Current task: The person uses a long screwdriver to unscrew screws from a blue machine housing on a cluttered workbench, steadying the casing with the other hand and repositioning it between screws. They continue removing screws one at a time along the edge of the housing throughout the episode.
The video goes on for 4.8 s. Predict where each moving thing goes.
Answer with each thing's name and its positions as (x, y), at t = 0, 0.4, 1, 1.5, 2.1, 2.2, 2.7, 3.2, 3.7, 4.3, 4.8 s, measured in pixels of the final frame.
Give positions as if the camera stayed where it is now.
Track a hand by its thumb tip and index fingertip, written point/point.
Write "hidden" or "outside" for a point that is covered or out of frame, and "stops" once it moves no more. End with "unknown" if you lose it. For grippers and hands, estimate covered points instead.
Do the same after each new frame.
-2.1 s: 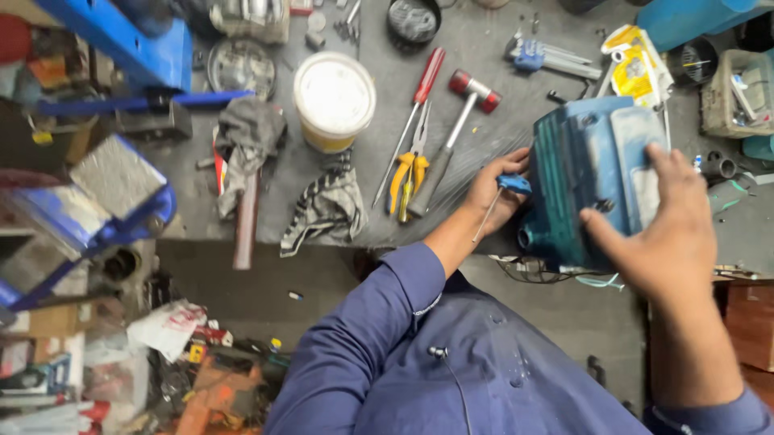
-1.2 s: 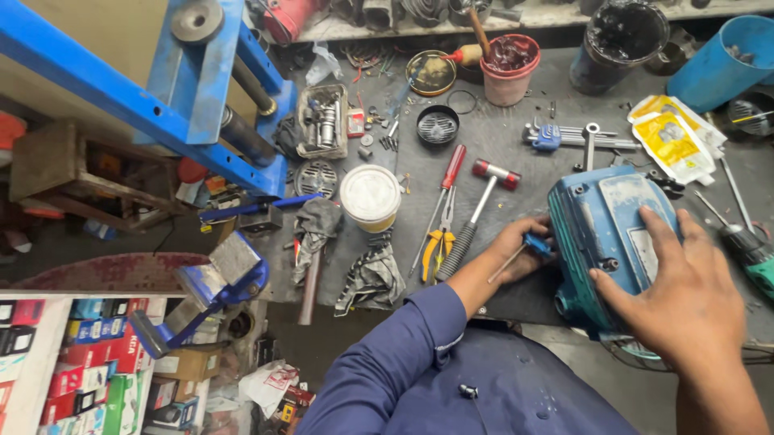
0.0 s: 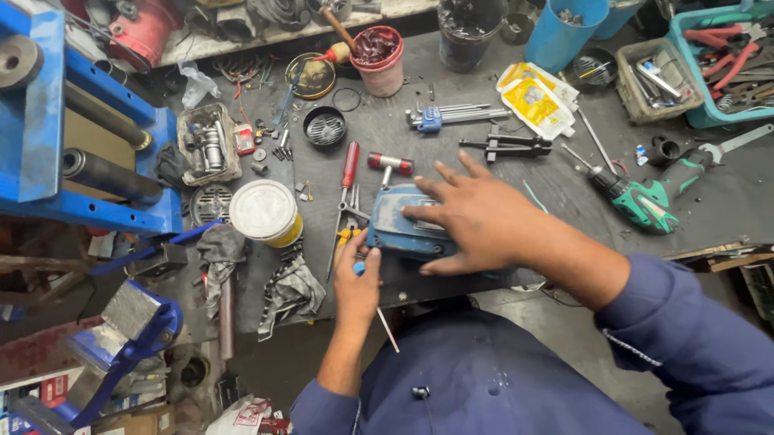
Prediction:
blue machine housing: (423, 226) (437, 236) (427, 245) (435, 252) (485, 233) (486, 233) (482, 229) (490, 219) (490, 229) stops
long screwdriver with blue T-handle: (369, 290) (365, 292) (337, 282) (338, 289) (427, 318) (436, 311) (434, 314) (389, 310) (394, 349) (471, 371) (488, 341)
left hand: (377, 251)/(369, 232) (367, 248)/(364, 237) (354, 221)/(355, 253) (358, 231)/(365, 264) (434, 266)/(409, 237) (436, 263)/(412, 237) (442, 265)/(410, 240) (389, 293)/(384, 295) (387, 346)/(387, 342) (451, 373)/(473, 354) (488, 306)/(493, 296)
right hand: (427, 264)/(398, 200) (569, 268)/(582, 228) (538, 261)/(515, 257) (539, 227)/(494, 240) (578, 182)/(559, 164) (565, 179)/(556, 164) (567, 172)/(551, 165) (494, 282)/(523, 210) (479, 315)/(497, 250) (450, 403)/(468, 378) (489, 381)/(500, 360)

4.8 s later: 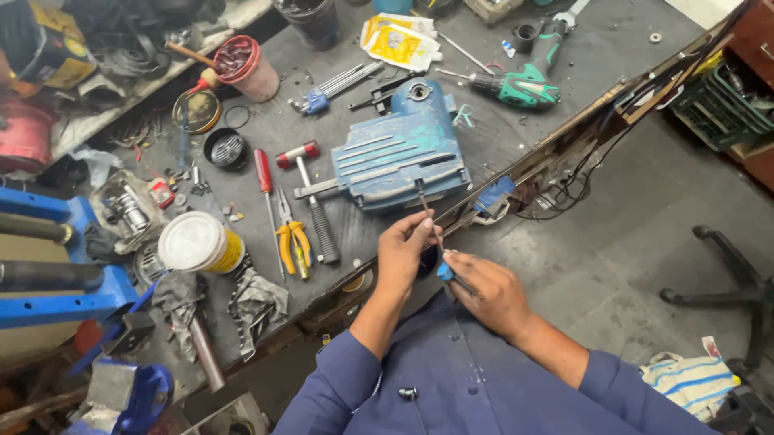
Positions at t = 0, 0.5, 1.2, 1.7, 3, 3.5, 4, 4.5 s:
left hand: (429, 221)/(433, 212) (430, 214)/(434, 208) (438, 236)/(438, 238) (433, 228)/(443, 233) (432, 221)/(434, 227) (430, 220)/(433, 223) stops
right hand: (450, 281)/(447, 256) (451, 280)/(460, 245) (447, 285)/(477, 261) (454, 273)/(447, 274) (437, 288)/(454, 268) (436, 284)/(455, 270) (447, 281)/(463, 264) (457, 274)/(452, 274)

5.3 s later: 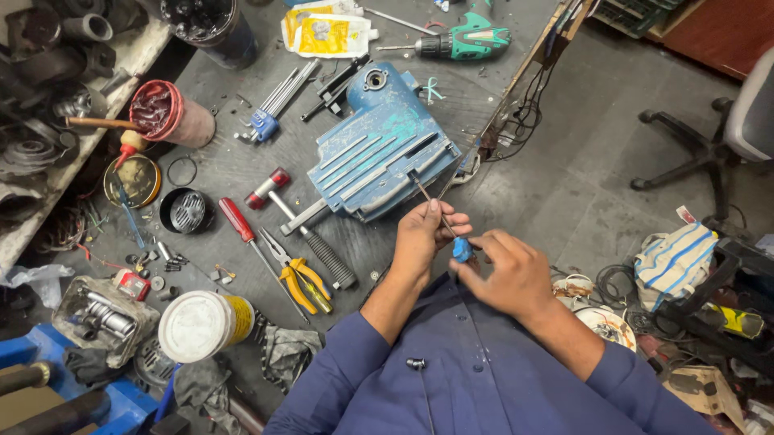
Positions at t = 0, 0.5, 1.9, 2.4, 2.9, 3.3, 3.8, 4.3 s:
left hand: (433, 200)/(450, 210) (433, 200)/(447, 210) (426, 196)/(440, 202) (425, 193)/(437, 199) (425, 196)/(441, 198) (433, 201)/(446, 205) (431, 197)/(444, 200) (429, 188)/(442, 192)
right hand: (460, 268)/(476, 249) (457, 266)/(482, 246) (479, 232)/(456, 248) (480, 230)/(456, 240) (474, 236)/(456, 247) (468, 247)/(468, 244) (467, 253)/(478, 232) (456, 263)/(476, 227)

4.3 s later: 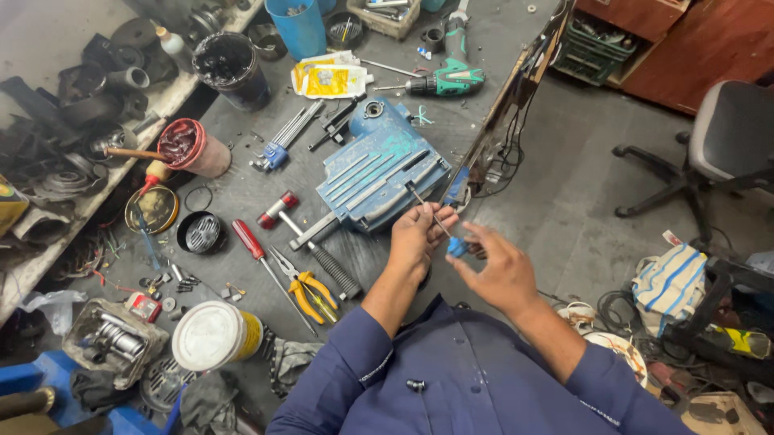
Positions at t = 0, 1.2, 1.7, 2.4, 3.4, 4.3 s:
left hand: (426, 202)/(438, 205) (431, 217)/(440, 221) (433, 216)/(443, 217) stops
right hand: (455, 263)/(470, 228) (455, 247)/(454, 254) (462, 238)/(458, 247) (464, 242)/(461, 238) (450, 266)/(477, 222) (474, 244)/(469, 230)

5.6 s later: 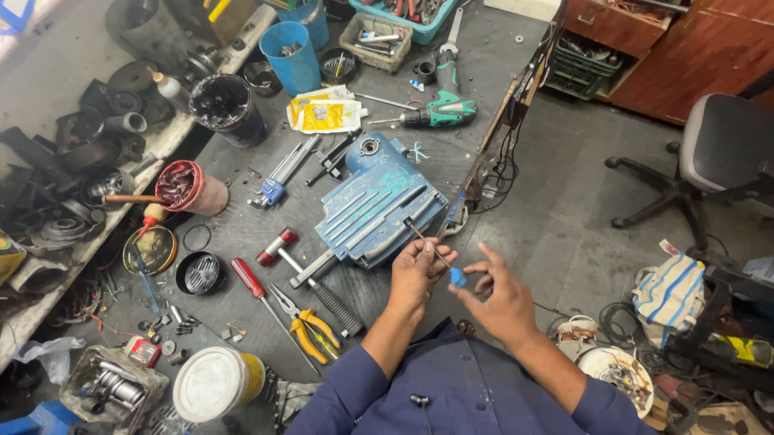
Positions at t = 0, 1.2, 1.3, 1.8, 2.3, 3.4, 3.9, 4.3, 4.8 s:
right hand: (456, 294)/(482, 249) (464, 274)/(461, 259) (459, 281)/(467, 253) (472, 269)/(467, 261) (459, 279)/(473, 249) (461, 266)/(459, 251) (452, 279)/(475, 241) (467, 258)/(461, 253) (467, 260)/(455, 260)

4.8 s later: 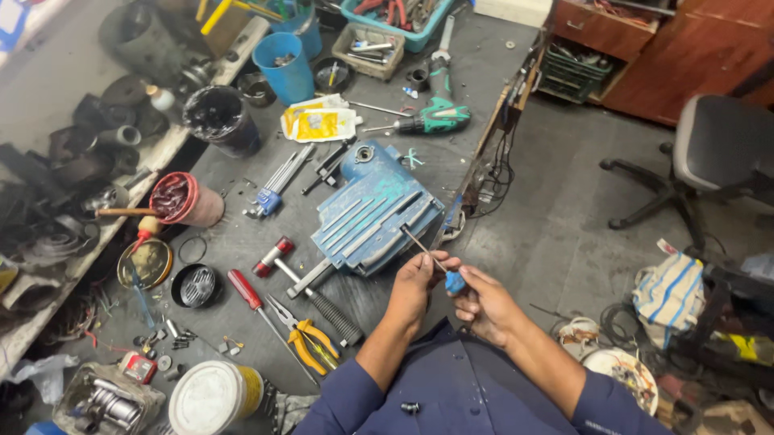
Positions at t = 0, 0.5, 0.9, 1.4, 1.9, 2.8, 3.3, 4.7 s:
long screwdriver with blue T-handle: (440, 266) (439, 266) (437, 267) (436, 268) (437, 268) (434, 265) (438, 265) (469, 251)
left hand: (428, 256)/(445, 258) (429, 255)/(442, 261) (428, 258)/(440, 259) (430, 258)/(439, 257) (430, 258)/(439, 258) (401, 253)/(419, 251) (396, 249)/(418, 247) (453, 228)/(456, 229)
right hand: (465, 266)/(453, 266) (463, 274)/(462, 258) (439, 302)/(467, 250) (457, 275)/(461, 254) (463, 265)/(454, 265) (429, 291)/(445, 291) (435, 293)/(455, 292) (474, 277)/(477, 252)

